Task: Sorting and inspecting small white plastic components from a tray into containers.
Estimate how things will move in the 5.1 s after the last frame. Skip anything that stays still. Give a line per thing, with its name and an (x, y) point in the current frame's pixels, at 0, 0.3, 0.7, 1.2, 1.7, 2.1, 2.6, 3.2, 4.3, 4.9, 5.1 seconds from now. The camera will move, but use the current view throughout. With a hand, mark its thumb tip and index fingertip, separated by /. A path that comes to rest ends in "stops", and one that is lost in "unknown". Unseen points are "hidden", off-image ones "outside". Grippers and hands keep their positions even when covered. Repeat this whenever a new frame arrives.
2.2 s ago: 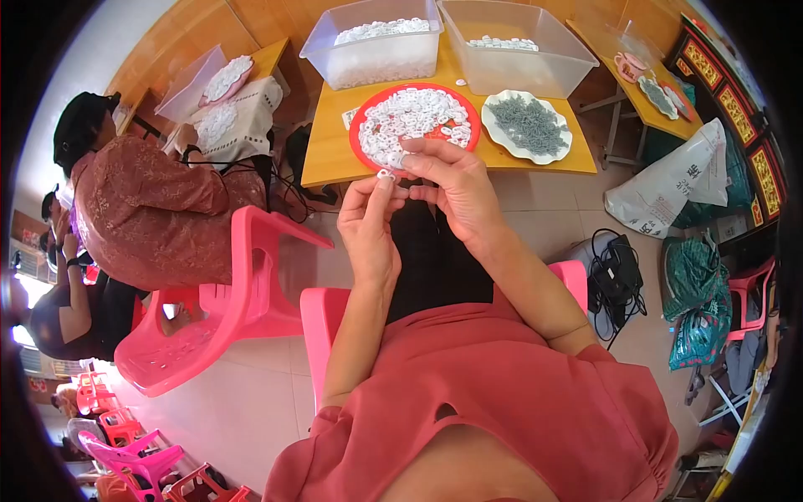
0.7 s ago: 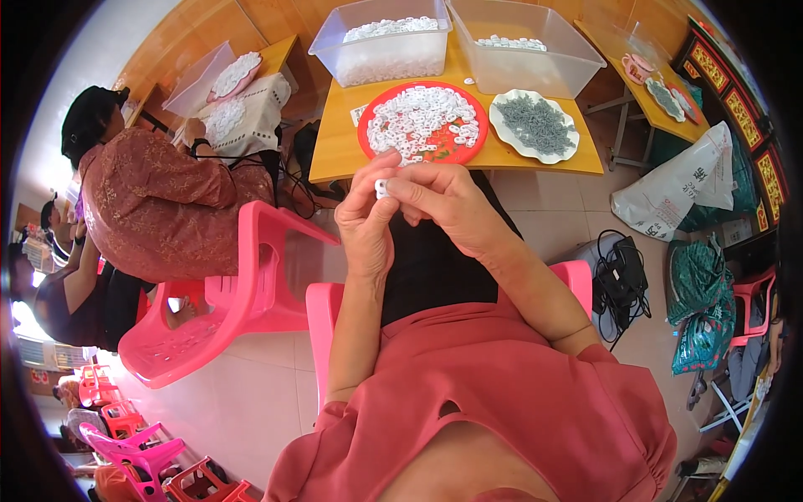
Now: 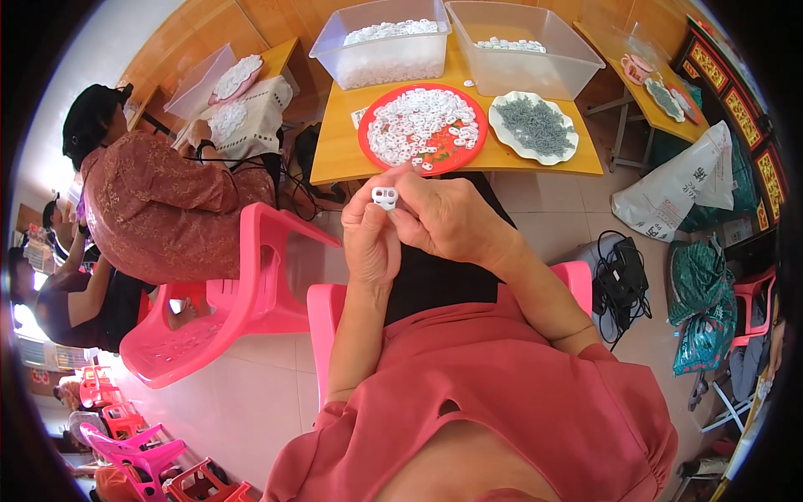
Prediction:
white plastic cord lock housing: (384, 195) (389, 198) (382, 192) (382, 185) (422, 159) hidden hidden hidden hidden hidden hidden
left hand: (370, 214)/(391, 181) (376, 212)/(404, 183) (364, 206)/(389, 183) (385, 201)/(391, 178) (324, 190)/(342, 167) (344, 185)/(359, 173) (368, 184)/(380, 177) (365, 184)/(377, 177) (380, 191)/(387, 186) (389, 190)/(396, 187) (385, 189)/(394, 185)
right hand: (393, 221)/(400, 207) (399, 220)/(418, 219) (389, 219)/(396, 213) (402, 189)/(399, 229) (431, 167)/(438, 190) (507, 40)/(507, 53) (455, 130)/(449, 129) (440, 136)/(450, 133) (465, 151)/(473, 144) (470, 159)/(471, 152) (470, 156)/(472, 150)

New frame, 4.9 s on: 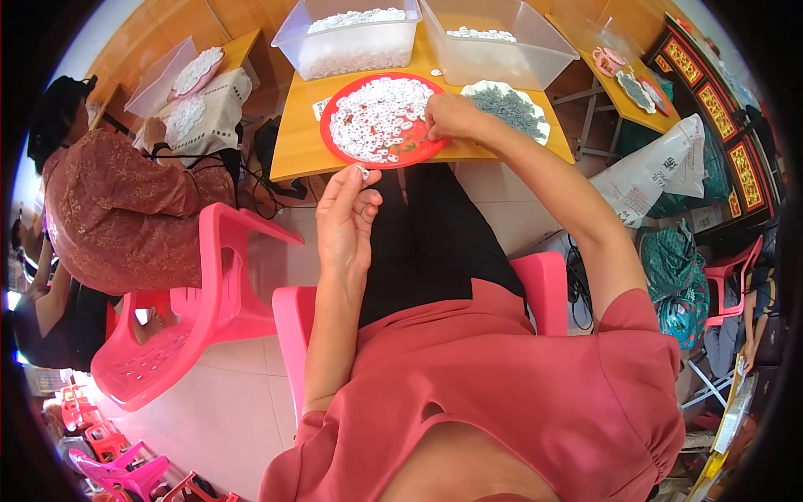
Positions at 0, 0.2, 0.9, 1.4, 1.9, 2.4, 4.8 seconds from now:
right hand: (437, 148)/(438, 141) (437, 145)/(439, 138) (439, 132)/(440, 130) (438, 127)/(439, 122) (440, 129)/(441, 122) (439, 129)/(436, 121) (436, 132)/(430, 125)

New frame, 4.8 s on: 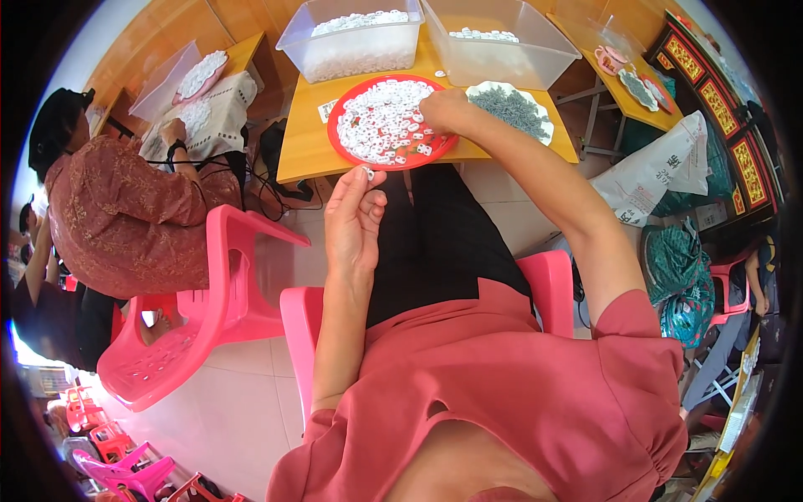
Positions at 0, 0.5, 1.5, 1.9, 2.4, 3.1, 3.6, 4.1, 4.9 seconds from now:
small white plastic insert: (368, 172) (370, 174) (370, 168) (366, 191) (350, 184) (371, 208) (379, 217) (382, 215) (384, 212)
left hand: (359, 183)/(367, 179) (361, 184)/(369, 180) (363, 171)/(372, 169) (363, 187)/(373, 189) (345, 196)/(347, 179) (365, 216)/(365, 209) (370, 223)/(371, 217) (373, 223)/(372, 215) (379, 219)/(376, 213)
right hand: (445, 136)/(439, 129) (449, 142)/(447, 132) (385, 170)/(383, 165) (386, 189)/(384, 178) (396, 194)/(397, 190) (402, 219)/(401, 213) (405, 225)/(398, 222) stops

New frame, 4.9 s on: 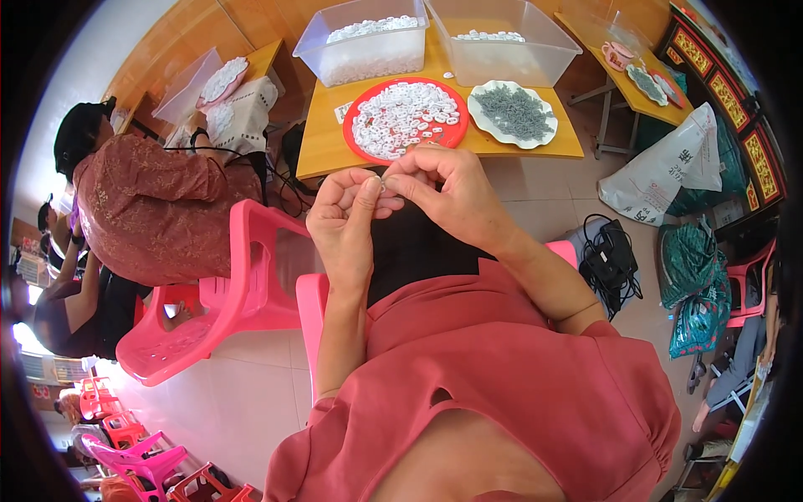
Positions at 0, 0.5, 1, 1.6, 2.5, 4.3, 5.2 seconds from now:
small white plastic insert: (380, 184) (377, 180) (375, 176) (374, 178) (366, 175) stops
left hand: (375, 190)/(374, 186) (380, 186)/(378, 184) (365, 181)/(369, 180) (366, 182)/(368, 181) (358, 190)/(359, 176) (359, 190)/(354, 181) (358, 190)/(354, 183)
right hand: (397, 192)/(396, 191) (397, 186)/(395, 188) (437, 127)/(436, 129) (428, 136)/(428, 132) (388, 162)/(369, 160) (382, 175)/(371, 161) (379, 169)/(367, 163)

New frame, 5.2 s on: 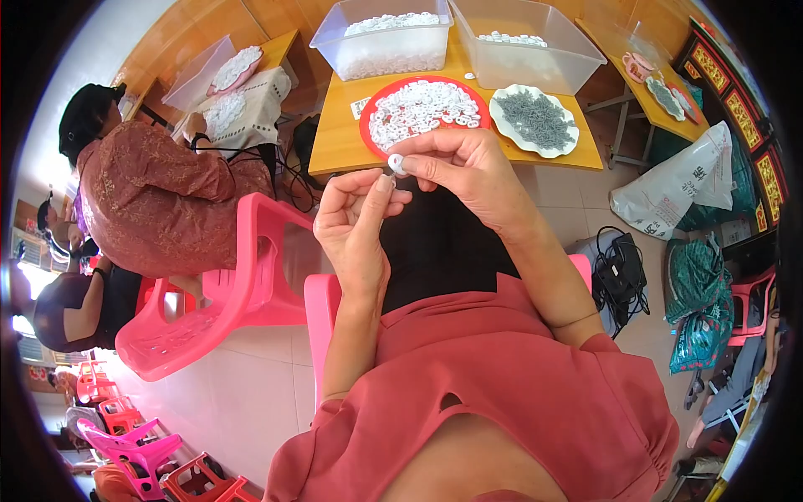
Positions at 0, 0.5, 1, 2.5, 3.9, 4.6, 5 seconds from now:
small white plastic insert: (391, 181) (393, 184) (392, 186) (380, 188) (379, 201) (385, 197) hidden
white plastic cord lock housing: (397, 163) (397, 164) (396, 169) (382, 179) (378, 188) (381, 189) (373, 182)
left hand: (384, 192)/(379, 184) (382, 193)/(380, 184) (384, 195)/(379, 187) (380, 196)/(389, 173) (361, 208)/(384, 178) (364, 202)/(389, 181) (355, 196)/(380, 173)
right hand: (409, 172)/(395, 164) (411, 173)/(394, 164) (409, 179)/(395, 169) (398, 187)/(406, 196) (388, 223)/(401, 202) (385, 217)/(401, 200) (384, 212)/(391, 192)

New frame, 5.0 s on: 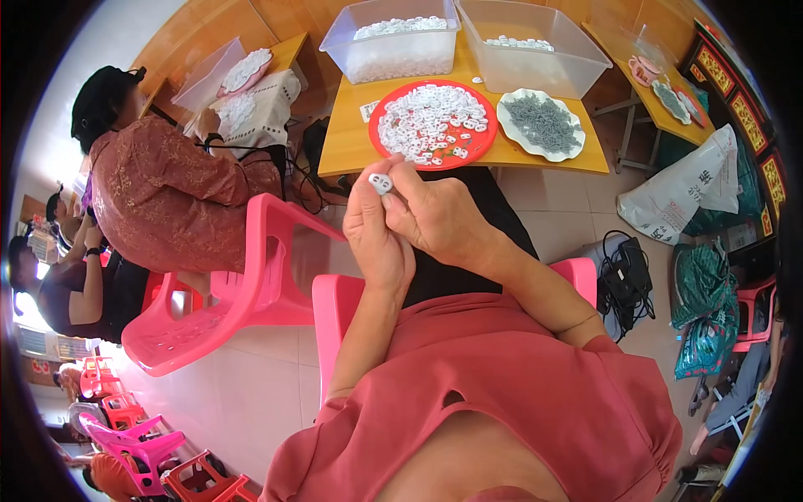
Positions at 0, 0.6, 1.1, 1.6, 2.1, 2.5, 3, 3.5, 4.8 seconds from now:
white plastic cord lock housing: (380, 182) (391, 177) (390, 177) outside hidden hidden hidden hidden hidden
left hand: (363, 195)/(387, 174) (380, 190)/(401, 168) (373, 188)/(385, 160) (367, 180)/(381, 169) (377, 183)/(387, 176) (376, 183)/(387, 176) (377, 182)/(388, 176) (381, 183)/(392, 178) (407, 180)/(416, 177)
right hand: (390, 211)/(396, 191) (413, 173)/(406, 210) (403, 184)/(405, 216) (523, 13)/(530, 33) (476, 120)/(478, 119) (466, 145)/(465, 134) (479, 143)/(480, 132) (474, 148)/(479, 137) (465, 133)/(469, 136)

